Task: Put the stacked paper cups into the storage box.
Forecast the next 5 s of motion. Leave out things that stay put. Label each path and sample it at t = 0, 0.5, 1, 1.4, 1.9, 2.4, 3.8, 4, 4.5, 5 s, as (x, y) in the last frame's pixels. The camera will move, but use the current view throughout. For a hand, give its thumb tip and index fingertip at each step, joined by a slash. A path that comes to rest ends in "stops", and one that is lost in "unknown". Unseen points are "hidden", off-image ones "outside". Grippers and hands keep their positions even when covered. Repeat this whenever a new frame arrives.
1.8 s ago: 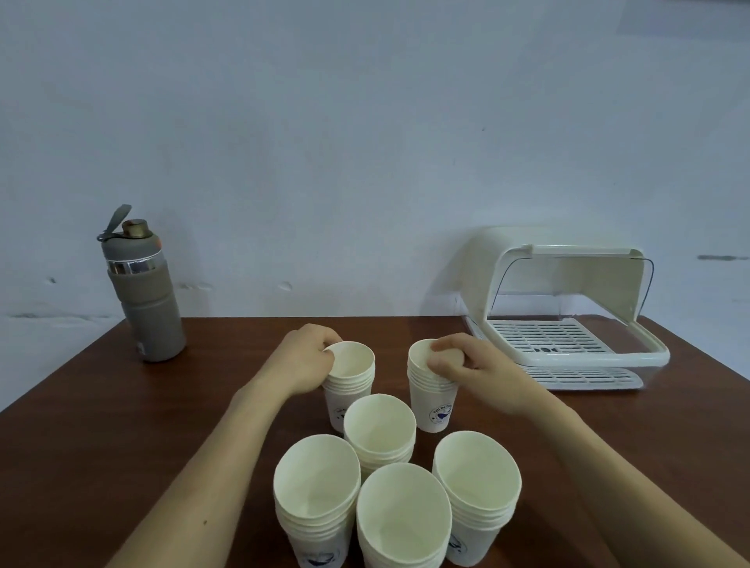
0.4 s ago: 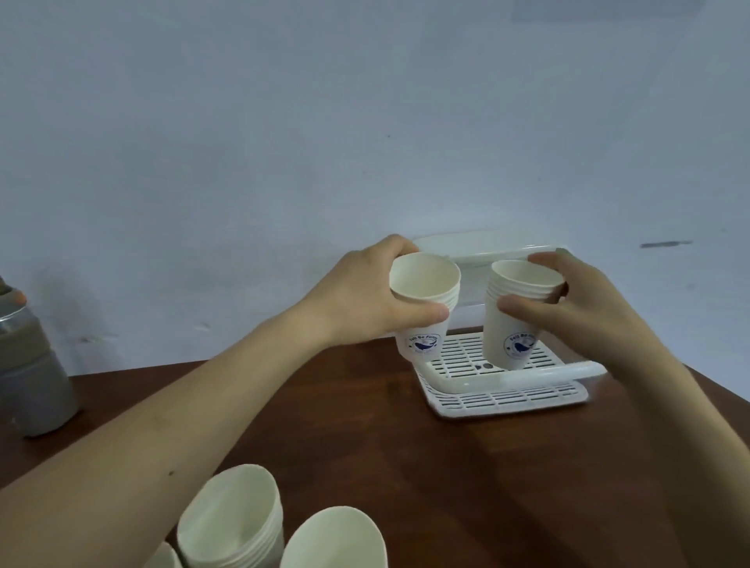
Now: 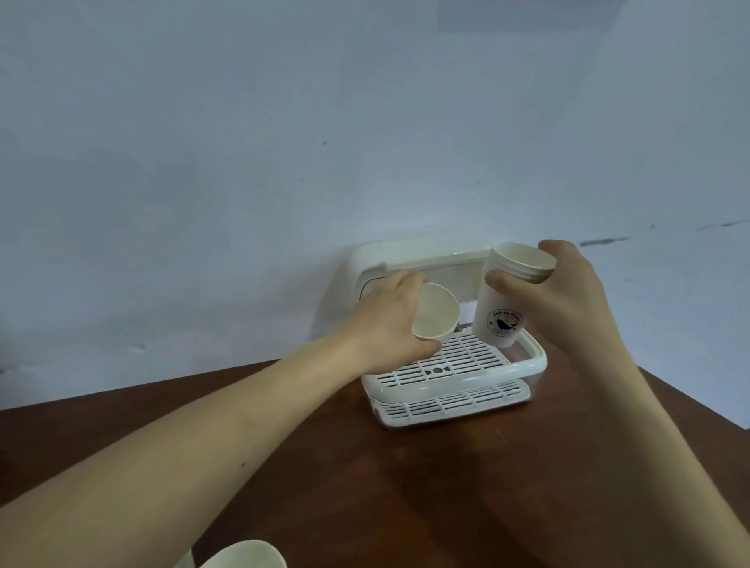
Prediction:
stack of white paper cups: (430, 314) (406, 325) (394, 330) (383, 327) stops
stack of white paper cups: (510, 295) (501, 307) (497, 308) (502, 308) (476, 311) (466, 324) (433, 324) (432, 325) (429, 323) (424, 323)
left hand: (439, 344)/(426, 284) (419, 323)/(395, 295) (404, 321)/(381, 303) (402, 318)/(403, 317) (475, 317)/(461, 293) (491, 324)/(469, 281) (452, 326)/(412, 298) (453, 323)/(411, 300) (442, 317)/(407, 295) (436, 331)/(418, 307)
right hand: (492, 274)/(527, 258) (487, 287)/(516, 271) (487, 283)/(512, 270) (493, 279)/(517, 276) (475, 278)/(486, 307) (489, 252)/(487, 309) (514, 233)/(506, 238) (513, 234)/(504, 239) (513, 234)/(504, 239) (490, 235)/(481, 238)

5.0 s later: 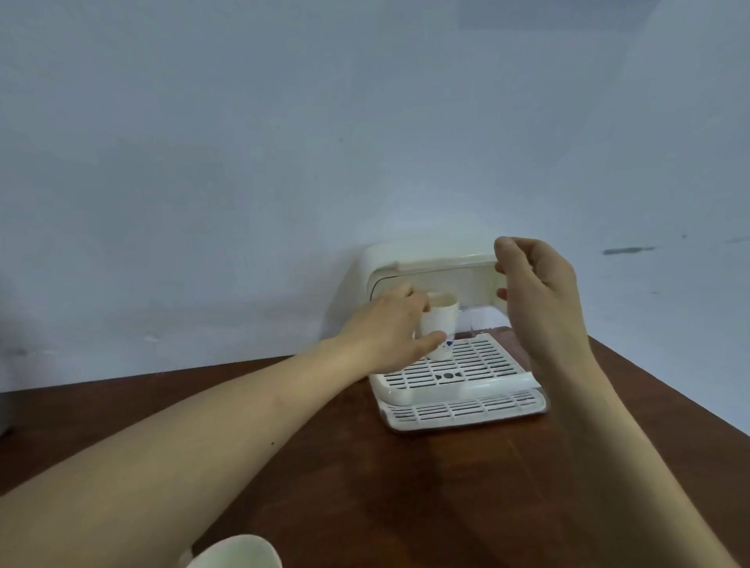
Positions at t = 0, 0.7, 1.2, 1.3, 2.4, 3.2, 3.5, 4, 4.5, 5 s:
stack of white paper cups: hidden (121, 563) (129, 555) (148, 542) (195, 495) (355, 335) (430, 316) (494, 307) (491, 317) (485, 325)
stack of white paper cups: (236, 556) (236, 556) outside outside (303, 480) (475, 311) (524, 300) (564, 296) (549, 298) (549, 293)
left hand: (445, 333)/(427, 309) (168, 459)/(185, 442) (146, 484)/(146, 510) (156, 468)/(153, 493) (224, 487)/(237, 413) (381, 335)/(363, 280) (447, 328)/(423, 274) (502, 326)/(483, 281) (504, 321)/(471, 294) (502, 319)/(468, 293)
right hand: (505, 235)/(496, 239) (224, 423)/(226, 445) outside/(282, 539) (219, 531)/(296, 514) (278, 504)/(284, 416) (446, 293)/(491, 245) (499, 279)/(542, 260) (541, 270)/(598, 254) (530, 274)/(582, 255) (528, 268)/(586, 245)

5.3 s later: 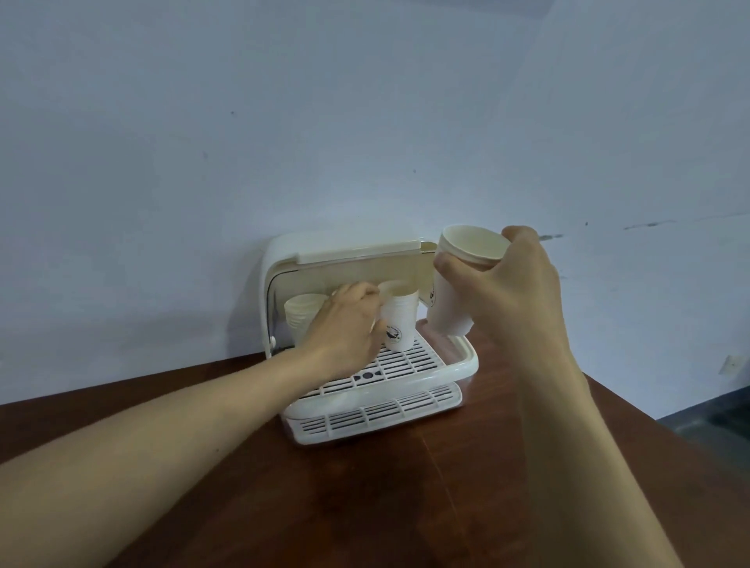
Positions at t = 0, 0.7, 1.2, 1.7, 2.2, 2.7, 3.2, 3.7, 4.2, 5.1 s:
stack of white paper cups: (463, 280) (384, 312) (349, 319) (332, 351) (329, 356) (324, 357) (306, 364) stops
left hand: (382, 318)/(382, 301) (399, 321)/(386, 271) (357, 344)/(347, 286) (345, 359)/(325, 302) (330, 340)/(326, 342) (317, 337)/(309, 346) (318, 330)/(311, 329) (121, 404)/(120, 416) outside outside
right hand: (442, 248)/(505, 222) (385, 259)/(418, 307) (422, 224)/(463, 274) (408, 234)/(433, 277) (408, 228)/(417, 273) (406, 231)/(421, 277) (384, 238)/(389, 273) (229, 282)/(225, 310) outside outside

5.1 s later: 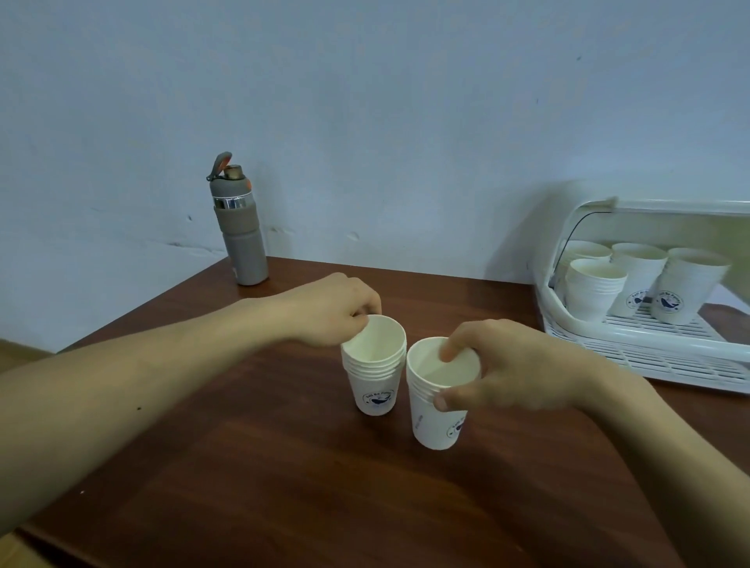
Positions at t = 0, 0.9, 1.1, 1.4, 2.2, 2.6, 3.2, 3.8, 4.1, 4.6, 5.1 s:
stack of white paper cups: (375, 364) (384, 357) (402, 336) (442, 310) (609, 249) (695, 247) (666, 291) (659, 301) stops
stack of white paper cups: (441, 392) (458, 371) (479, 352) (543, 315) outside outside outside outside outside (724, 312) (719, 310)
left hand: (368, 310)/(377, 320) (393, 355)/(400, 297) (409, 335)/(414, 279) (459, 305)/(449, 248) (622, 263)/(604, 208) (701, 263)/(683, 192) (693, 300)/(656, 252) (693, 307)/(640, 267) (662, 268)/(630, 257) (621, 288)/(624, 269) (644, 285)/(638, 271)
right hand: (432, 399)/(437, 350) (443, 366)/(450, 317) (465, 342)/(474, 288) (531, 296)/(539, 259) outside outside outside outside outside outside/(732, 305) (749, 306)/(738, 291)

